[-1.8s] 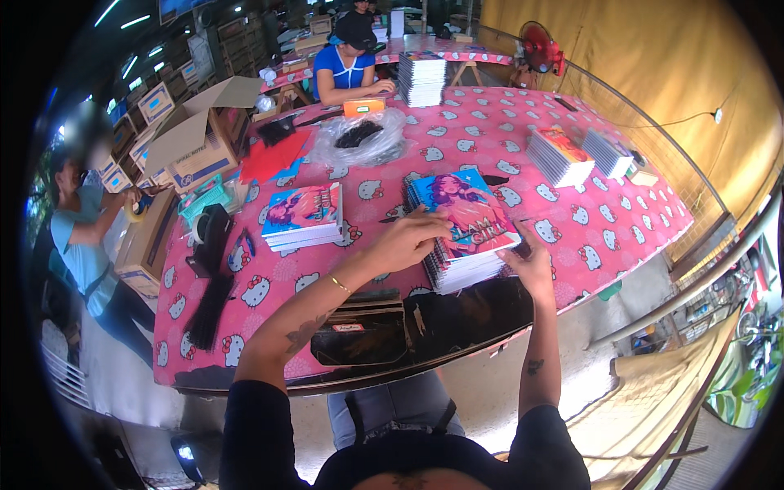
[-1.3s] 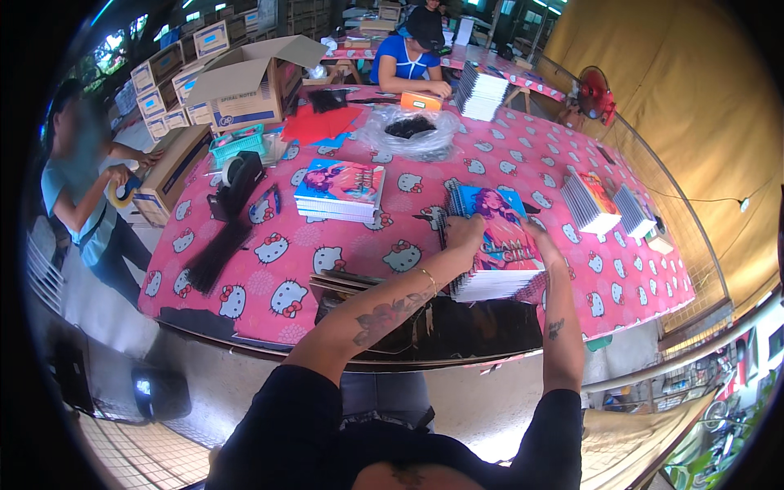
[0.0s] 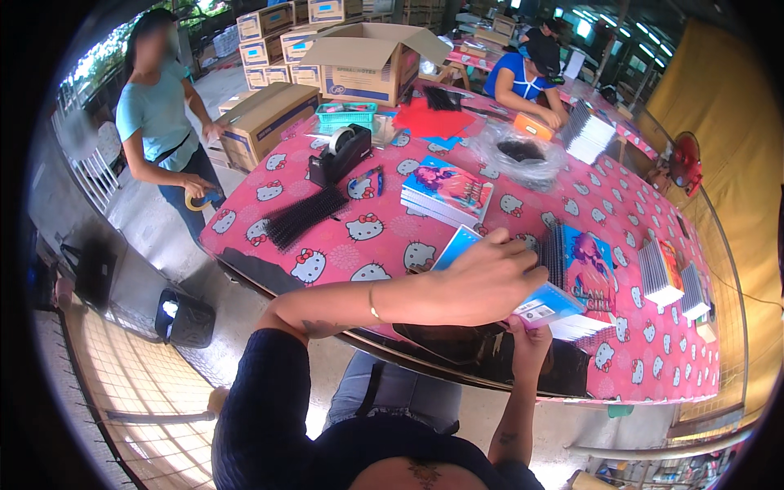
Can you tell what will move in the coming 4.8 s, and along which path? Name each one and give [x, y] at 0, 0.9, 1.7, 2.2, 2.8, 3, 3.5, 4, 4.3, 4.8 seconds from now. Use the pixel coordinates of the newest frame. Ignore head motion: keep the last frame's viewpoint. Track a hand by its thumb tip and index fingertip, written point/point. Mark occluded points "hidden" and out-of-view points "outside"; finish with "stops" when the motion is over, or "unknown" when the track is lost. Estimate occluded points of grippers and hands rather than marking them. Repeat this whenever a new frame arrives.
blue and pink Glam Girl notebook: [508, 282] [493, 284] [461, 308] [459, 302] [467, 294] [469, 295] [469, 296] [470, 296] [468, 296] [463, 298]
black spiral binding coil: hidden hidden hidden hidden [347, 238] [375, 262] [376, 262] [386, 252] [387, 256] [393, 262]
left hand: [518, 293]/[530, 279] [514, 305]/[525, 293] [329, 216]/[322, 197] [335, 215]/[333, 211] [383, 252]/[386, 235] [404, 277]/[407, 260] [416, 276]/[414, 266] [433, 286]/[431, 248] [431, 309]/[425, 260] [436, 311]/[444, 262]
right hand: [510, 319]/[515, 309] [495, 324]/[501, 311] [482, 329]/[497, 313] [487, 322]/[508, 301] [431, 278]/[431, 269] [431, 277]/[433, 271] [429, 280]/[431, 275] [448, 282]/[447, 277] [454, 289]/[451, 278] [468, 298]/[464, 286]

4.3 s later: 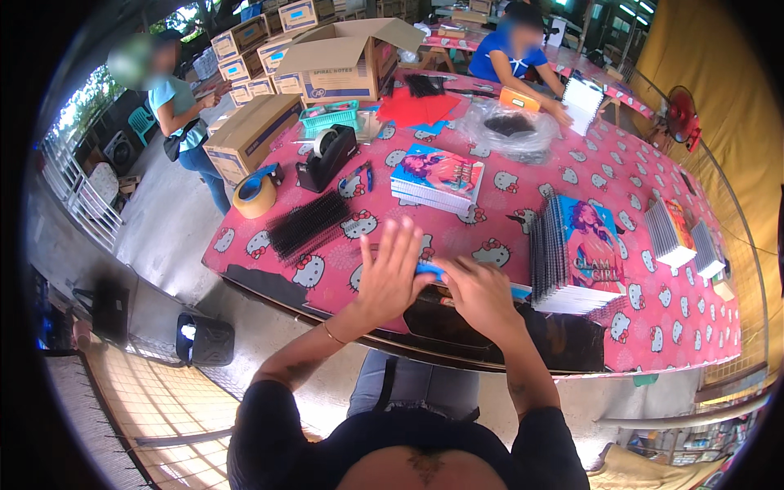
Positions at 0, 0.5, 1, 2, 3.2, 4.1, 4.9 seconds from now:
blue and pink Glam Girl notebook: [468, 281] [468, 284] [473, 285] [447, 283] [446, 279] [590, 247] [593, 242]
blue and pink Glam Girl notebook: [439, 169] [439, 169] [439, 169] [439, 169] [439, 169] [439, 169] [454, 184]
black spiral binding coil: [380, 251] [385, 256] [402, 256] [412, 268] [442, 272] hidden hidden
left hand: [432, 298]/[418, 250] [436, 300]/[436, 249] [454, 311]/[449, 261] [460, 314]/[467, 262] [479, 297]/[481, 281] [597, 218]/[598, 188] [447, 184]/[460, 170]
right hand: [449, 275]/[444, 265] [464, 283]/[459, 271] [469, 292]/[476, 259] [478, 298]/[479, 283] [491, 295]/[494, 290] [596, 272]/[626, 246] [519, 282]/[548, 248]

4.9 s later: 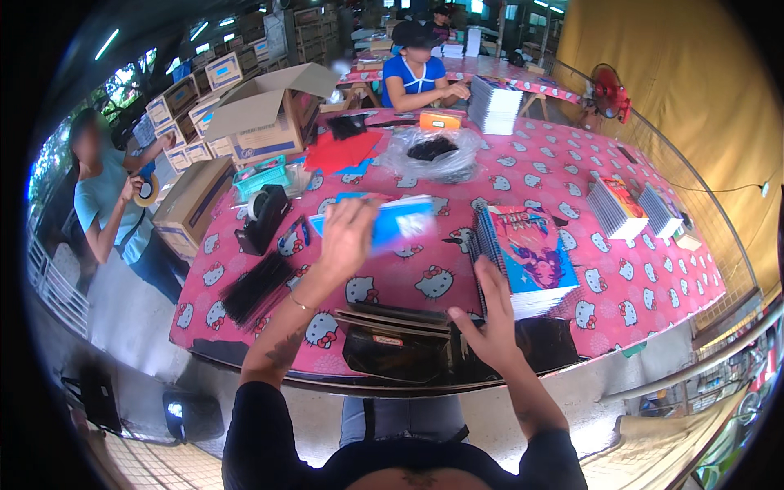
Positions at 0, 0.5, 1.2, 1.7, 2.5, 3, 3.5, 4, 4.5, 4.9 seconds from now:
blue and pink Glam Girl notebook: [376, 225] [417, 300] [411, 321] [412, 320] [409, 318] [411, 319] [410, 323] [415, 322] [415, 327] [410, 327]
black spiral binding coil: hidden hidden hidden [289, 304] [308, 323] [303, 320] [313, 319] [316, 316] [381, 315] [399, 317]
left hand: [371, 226]/[379, 210] [425, 312]/[448, 289] [298, 293]/[291, 286] [323, 303]/[324, 291] [354, 322]/[351, 309] [368, 324]/[358, 293] [395, 349]/[367, 305] [404, 352]/[392, 302] [414, 360]/[409, 322] [419, 355]/[407, 312]
right hand: [459, 305]/[479, 266] [434, 335]/[438, 320] [442, 331]/[460, 297] [369, 318]/[369, 308] [371, 320]/[368, 310] [389, 317]/[386, 308] [408, 324]/[398, 310] [415, 325]/[407, 310] [442, 338]/[453, 297] [432, 332]/[436, 321]

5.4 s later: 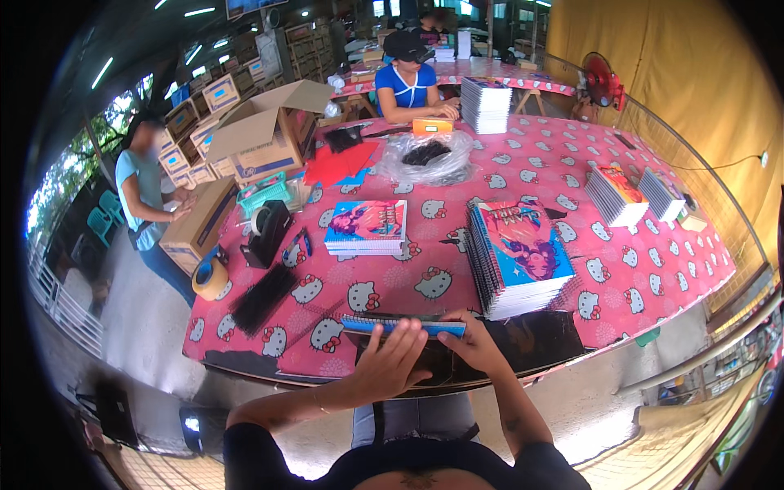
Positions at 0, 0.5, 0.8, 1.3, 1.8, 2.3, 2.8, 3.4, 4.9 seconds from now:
blue and pink Glam Girl notebook: [403, 327] [401, 325] [402, 325] [402, 325] [399, 322] [396, 323] [396, 323] [399, 321] [526, 237]
left hand: [428, 362]/[417, 317] [432, 331]/[422, 296] [428, 335]/[418, 320] [422, 329]/[413, 318] [439, 352]/[422, 307] [449, 348]/[431, 303] [452, 357]/[444, 313] [445, 326]/[443, 315] [450, 255]/[467, 240]
right hand: [439, 334]/[442, 320] [437, 332]/[436, 318] [435, 332]/[435, 320] [434, 333]/[430, 322] [434, 331]/[436, 309] [438, 338]/[434, 322] [440, 338]/[439, 323] [458, 330]/[457, 322] [585, 285]/[598, 261]

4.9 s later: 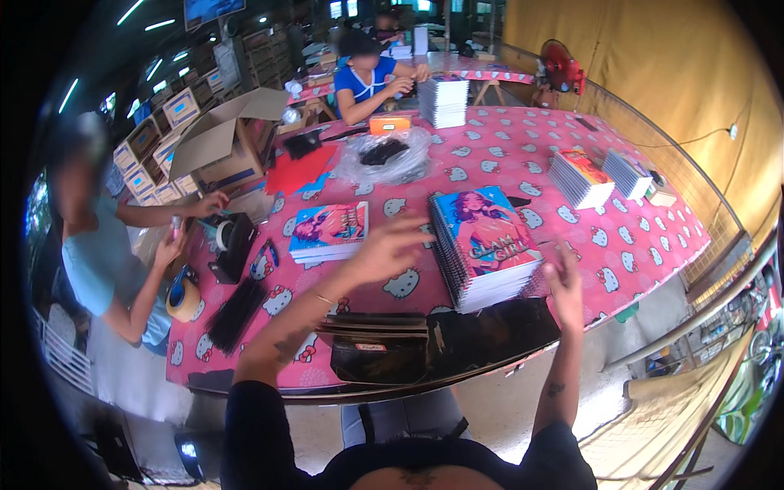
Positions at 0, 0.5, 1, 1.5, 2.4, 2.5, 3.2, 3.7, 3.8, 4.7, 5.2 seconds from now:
blue and pink Glam Girl notebook: [330, 225] [329, 236] [394, 306] [371, 327] [381, 319] [381, 318] [378, 321] [382, 319] [374, 320] [391, 328] [375, 327]
black spiral binding coil: hidden hidden hidden hidden [290, 352] [289, 352] [288, 338] [301, 326] [297, 327] [320, 319] [338, 318]
left hand: [408, 253]/[423, 236] [317, 244]/[322, 228] [375, 309]/[392, 282] [310, 332]/[301, 310] [321, 330]/[317, 322] [320, 329]/[316, 322] [330, 334]/[323, 312] [367, 345]/[330, 308] [368, 354]/[336, 318] [381, 342]/[356, 298] [393, 373]/[376, 334]
right hand: [549, 267]/[561, 242] [429, 323]/[438, 285] [430, 331]/[432, 318] [404, 338]/[417, 300] [337, 322]/[335, 315] [337, 322]/[335, 315] [340, 323]/[337, 316] [363, 320]/[353, 312] [373, 322]/[360, 312] [385, 328]/[378, 306] [400, 330]/[403, 317]

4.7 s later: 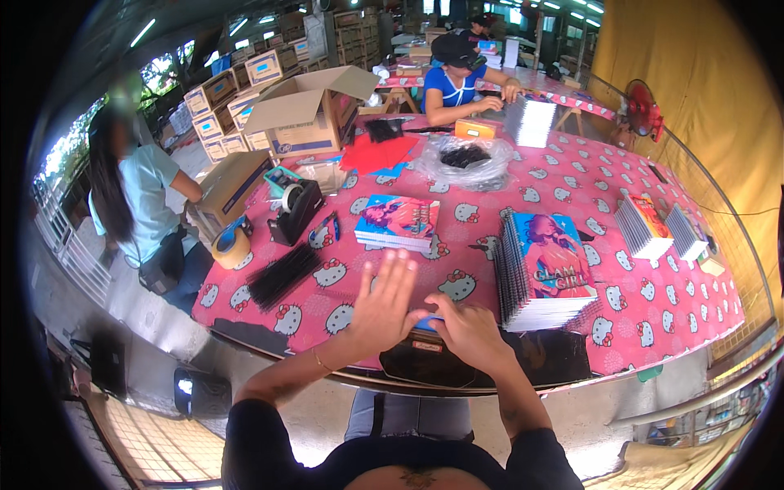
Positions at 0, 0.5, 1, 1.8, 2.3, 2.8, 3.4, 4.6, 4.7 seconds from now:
blue and pink Glam Girl notebook: [441, 327] [427, 323] [418, 321] [412, 317] [412, 319] [478, 276] [598, 243] [548, 255] [548, 255]
blue and pink Glam Girl notebook: [399, 216] [399, 216] [399, 216] [399, 216] [399, 216] [399, 216] [399, 216] [450, 303] [449, 304]
black spiral binding coil: [374, 301] [391, 305] [391, 307] [408, 307] [410, 310] hidden hidden hidden hidden
left hand: [425, 338]/[415, 290] [428, 371]/[424, 329] [433, 370]/[437, 327] [452, 369]/[455, 323] [451, 329]/[448, 323] [434, 257]/[445, 243] [584, 201]/[589, 172] [437, 295]/[455, 280] [437, 297]/[455, 281]
right hand: [436, 326]/[435, 304] [448, 331]/[454, 320] [449, 336]/[453, 325] [449, 339]/[450, 330] [469, 333]/[468, 327] [561, 314]/[577, 290] [623, 285]/[635, 260] [477, 338]/[487, 321] [477, 338]/[485, 324]

